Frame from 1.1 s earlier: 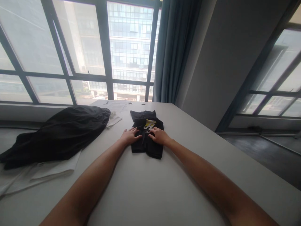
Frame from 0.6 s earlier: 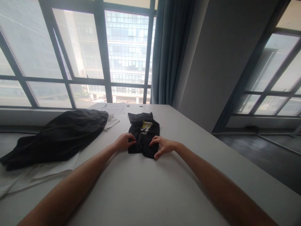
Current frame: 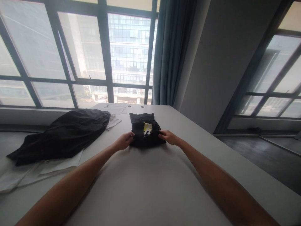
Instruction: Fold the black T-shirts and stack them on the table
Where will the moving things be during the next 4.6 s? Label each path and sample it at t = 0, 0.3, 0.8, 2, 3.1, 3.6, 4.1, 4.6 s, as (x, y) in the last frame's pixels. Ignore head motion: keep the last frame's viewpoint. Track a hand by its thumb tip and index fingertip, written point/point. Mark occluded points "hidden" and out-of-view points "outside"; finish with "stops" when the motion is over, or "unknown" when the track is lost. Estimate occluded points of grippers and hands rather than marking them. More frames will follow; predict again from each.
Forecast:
left hand: (135, 139)/(134, 140) (137, 147)/(135, 144) (134, 128)/(134, 128) (135, 133)/(133, 128) (133, 130)/(133, 128) (131, 135)/(133, 129) (132, 126)/(132, 121) (135, 136)/(138, 130)
right hand: (157, 136)/(158, 138) (163, 133)/(160, 135) (157, 127)/(157, 126) (158, 132)/(159, 127) (153, 131)/(153, 128) (156, 132)/(152, 125) unknown

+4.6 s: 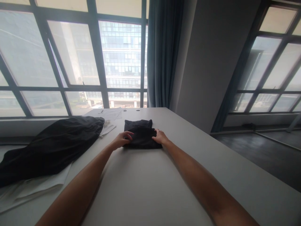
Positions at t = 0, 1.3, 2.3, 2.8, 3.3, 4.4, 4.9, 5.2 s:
black T-shirt with white LIFE lettering: (141, 135) (143, 149) (143, 150) (143, 150) (144, 147) (136, 134) (137, 130) (137, 130)
left hand: (130, 143)/(133, 136) (131, 141)/(129, 139) (128, 139)/(126, 136) (125, 147)/(130, 146) (125, 151)/(130, 149) (128, 144)/(128, 138) (125, 127)/(124, 127) (126, 127)/(126, 127)
right hand: (152, 138)/(153, 131) (155, 141)/(155, 137) (152, 136)/(153, 132) (158, 140)/(154, 137) (158, 140)/(155, 140) (146, 127)/(147, 128) (151, 124)/(151, 123) (150, 124)/(151, 124)

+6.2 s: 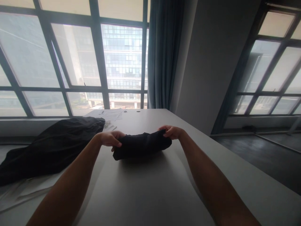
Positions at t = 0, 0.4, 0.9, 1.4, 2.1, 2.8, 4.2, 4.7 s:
left hand: (120, 146)/(126, 145) (125, 136)/(123, 136) (126, 135)/(126, 133) (146, 150)/(141, 141) (124, 132)/(124, 133) (127, 132)/(126, 130) (126, 144)/(122, 139) (140, 155)/(140, 146)
right hand: (163, 136)/(159, 134) (154, 131)/(156, 129) (154, 135)/(152, 130) (148, 140)/(151, 134) (150, 128)/(151, 128) (150, 129)/(151, 127) (140, 147)/(139, 140) (144, 146)/(150, 138)

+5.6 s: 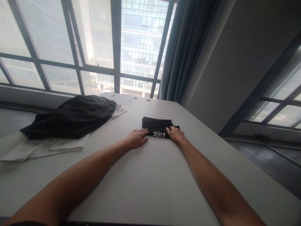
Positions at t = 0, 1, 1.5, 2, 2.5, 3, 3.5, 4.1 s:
black T-shirt with white LIFE lettering: (159, 128) (153, 137) (153, 138) (153, 136) (180, 130) (182, 128) (186, 131) (181, 131)
left hand: (148, 139)/(149, 132) (152, 140)/(149, 131) (145, 134)/(140, 127) (136, 124)/(134, 121) (137, 126)/(137, 127) (139, 128)/(137, 131) stops
right hand: (166, 128)/(168, 126) (148, 133)/(146, 128) (161, 130)/(165, 127) (147, 152)/(139, 142) (165, 129)/(168, 127) (181, 131)/(182, 131) (180, 129)/(183, 130) (173, 139)/(174, 135)

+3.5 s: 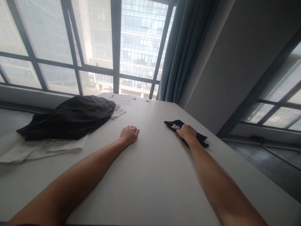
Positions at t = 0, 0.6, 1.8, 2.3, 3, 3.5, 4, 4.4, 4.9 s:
black T-shirt with white LIFE lettering: (185, 132) (181, 132) (196, 122) stops
black Nike T-shirt: (73, 117) (73, 117) (76, 116) (101, 125) (134, 136) (155, 135) (156, 136) (158, 136) (149, 127)
left hand: (139, 130)/(137, 131) (139, 130)/(137, 132) (122, 122)/(120, 119) unknown
right hand: (179, 130)/(182, 131) (172, 140)/(173, 136) (178, 134)/(176, 133) (177, 133)/(175, 132) (157, 131)/(156, 129) (177, 126)/(176, 122) (173, 126)/(175, 119) (173, 135)/(169, 123) (168, 123)/(168, 122)

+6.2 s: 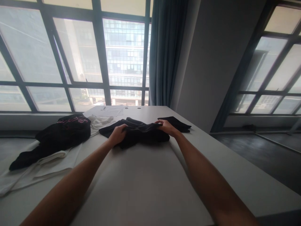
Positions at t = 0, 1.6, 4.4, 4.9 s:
black Nike T-shirt: (140, 133) (136, 134) (140, 115) (135, 138)
left hand: (126, 131)/(130, 130) (106, 118)/(106, 113) (117, 88)/(115, 84) (128, 132)/(126, 129)
right hand: (154, 128)/(154, 125) (162, 127)/(161, 121) (166, 88)/(171, 81) (143, 133)/(145, 130)

